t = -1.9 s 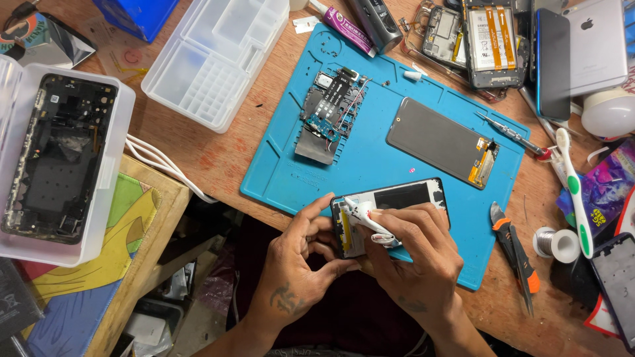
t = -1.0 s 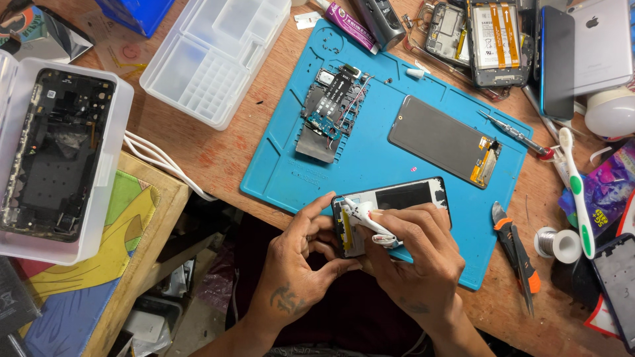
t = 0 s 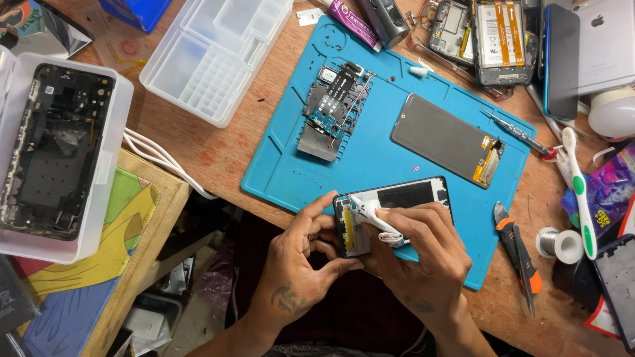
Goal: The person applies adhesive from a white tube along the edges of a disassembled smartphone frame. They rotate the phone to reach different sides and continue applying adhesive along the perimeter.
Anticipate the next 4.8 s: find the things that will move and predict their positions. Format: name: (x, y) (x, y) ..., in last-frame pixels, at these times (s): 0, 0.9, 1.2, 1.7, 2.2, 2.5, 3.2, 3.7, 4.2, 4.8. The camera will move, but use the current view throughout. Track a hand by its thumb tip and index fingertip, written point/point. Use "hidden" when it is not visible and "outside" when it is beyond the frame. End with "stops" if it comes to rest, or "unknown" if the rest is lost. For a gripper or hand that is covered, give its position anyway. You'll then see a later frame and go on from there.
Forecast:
white adhesive tube: (376, 218) (383, 219) (379, 219) (380, 219) (380, 220) (389, 217) stops
right hand: (370, 233)/(381, 210) (373, 229)/(387, 209) (372, 233)/(385, 211) (373, 230)/(386, 210) (371, 231)/(387, 212) (378, 225)/(395, 208) (379, 225)/(394, 209) (383, 224)/(398, 208) stops

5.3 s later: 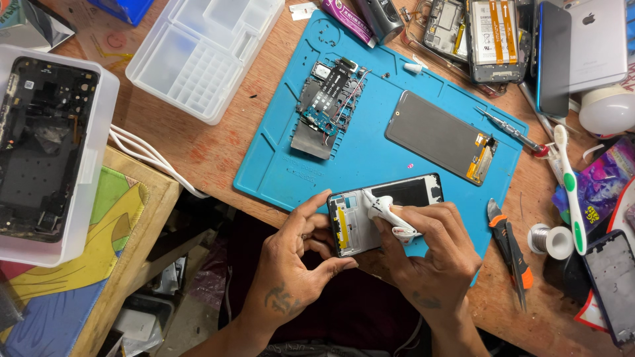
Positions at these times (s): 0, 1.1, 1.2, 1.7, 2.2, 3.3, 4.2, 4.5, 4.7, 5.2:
white adhesive tube: (388, 215) (394, 213) (398, 213) (400, 213) (402, 212) (400, 212) (414, 211) (414, 211) (409, 211) (408, 211)
right hand: (380, 222)/(396, 207) (385, 221)/(403, 206) (386, 219)/(404, 207) (389, 218)/(406, 207) (391, 216)/(408, 207) (389, 219)/(407, 207) (401, 217)/(420, 206) (400, 216)/(420, 205) (397, 217)/(416, 208) (398, 218)/(415, 208)

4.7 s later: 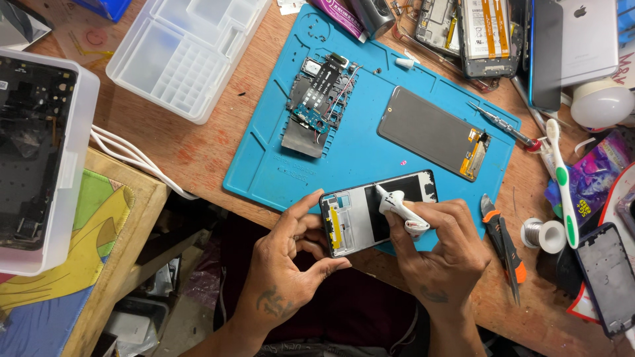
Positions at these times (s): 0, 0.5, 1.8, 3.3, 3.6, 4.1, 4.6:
white adhesive tube: (400, 208) (400, 208) (414, 205) (417, 204) stops
right hand: (388, 215)/(407, 205) (389, 215)/(407, 205) (400, 212)/(418, 198) (404, 210)/(423, 198) (402, 210)/(420, 200) (405, 210)/(423, 200) (407, 208)/(424, 200)

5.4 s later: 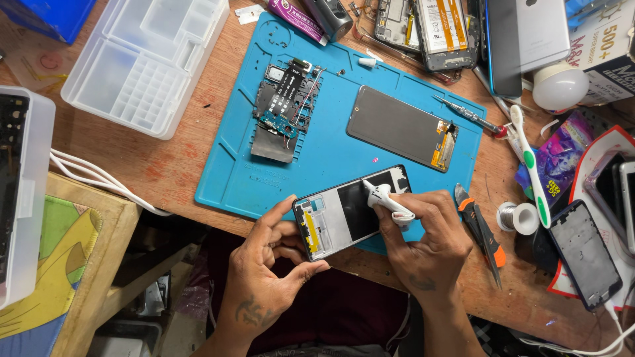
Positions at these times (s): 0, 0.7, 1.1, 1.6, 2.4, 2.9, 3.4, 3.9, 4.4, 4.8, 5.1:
white adhesive tube: (387, 201) (393, 200) (393, 200) (396, 198) (399, 198) (402, 196) (405, 195) (408, 193) stops
right hand: (377, 207)/(392, 198) (384, 206)/(398, 194) (384, 205)/(398, 194) (385, 203)/(401, 193) (387, 202)/(403, 195) (391, 202)/(406, 194) (393, 200)/(408, 193) stops

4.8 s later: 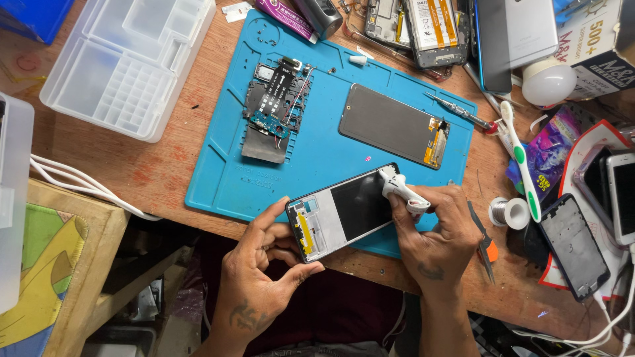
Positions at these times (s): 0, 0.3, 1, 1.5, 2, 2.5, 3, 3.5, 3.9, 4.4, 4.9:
white adhesive tube: (404, 190) (403, 191) (409, 190) (405, 190) (405, 190) (410, 190) (416, 190) stops
right hand: (391, 196)/(406, 191) (389, 196)/(405, 192) (398, 194)/(413, 190) (392, 196)/(407, 192) (391, 195)/(407, 191) (397, 193)/(415, 190) (401, 191)/(417, 188) stops

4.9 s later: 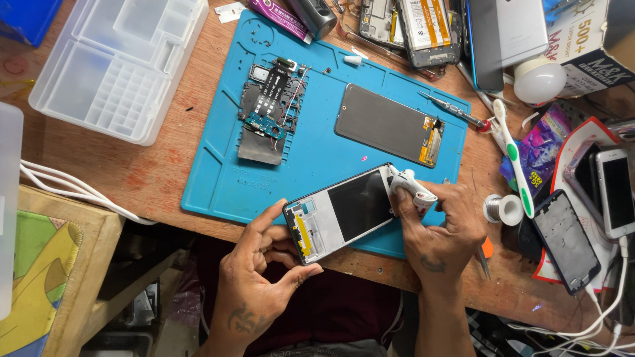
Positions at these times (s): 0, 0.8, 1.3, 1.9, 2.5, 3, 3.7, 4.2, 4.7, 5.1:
disassembled smartphone frame: (344, 213) (344, 214) (346, 214) (344, 217) (346, 217) (333, 231) (375, 228) (364, 218) stops
white adhesive tube: (412, 188) (425, 184) (454, 172) (439, 183) (482, 236) (437, 215) (466, 202) (403, 209) (403, 199) (398, 204)
left hand: (319, 267)/(282, 200) (318, 267)/(281, 200) (320, 266)/(284, 200) (325, 275)/(284, 204) (330, 262)/(292, 162) (289, 266)/(287, 152) (339, 273)/(331, 168) (338, 254)/(321, 169) (335, 253)/(324, 171) (336, 248)/(329, 173)
right hand: (399, 189)/(413, 187) (412, 184)/(430, 182) (459, 175)/(455, 157) (473, 185)/(433, 176) (502, 244)/(479, 230) (438, 234)/(429, 207) (462, 220)/(457, 193) (393, 222)/(409, 202) (392, 214)/(405, 197) (384, 216)/(402, 202)

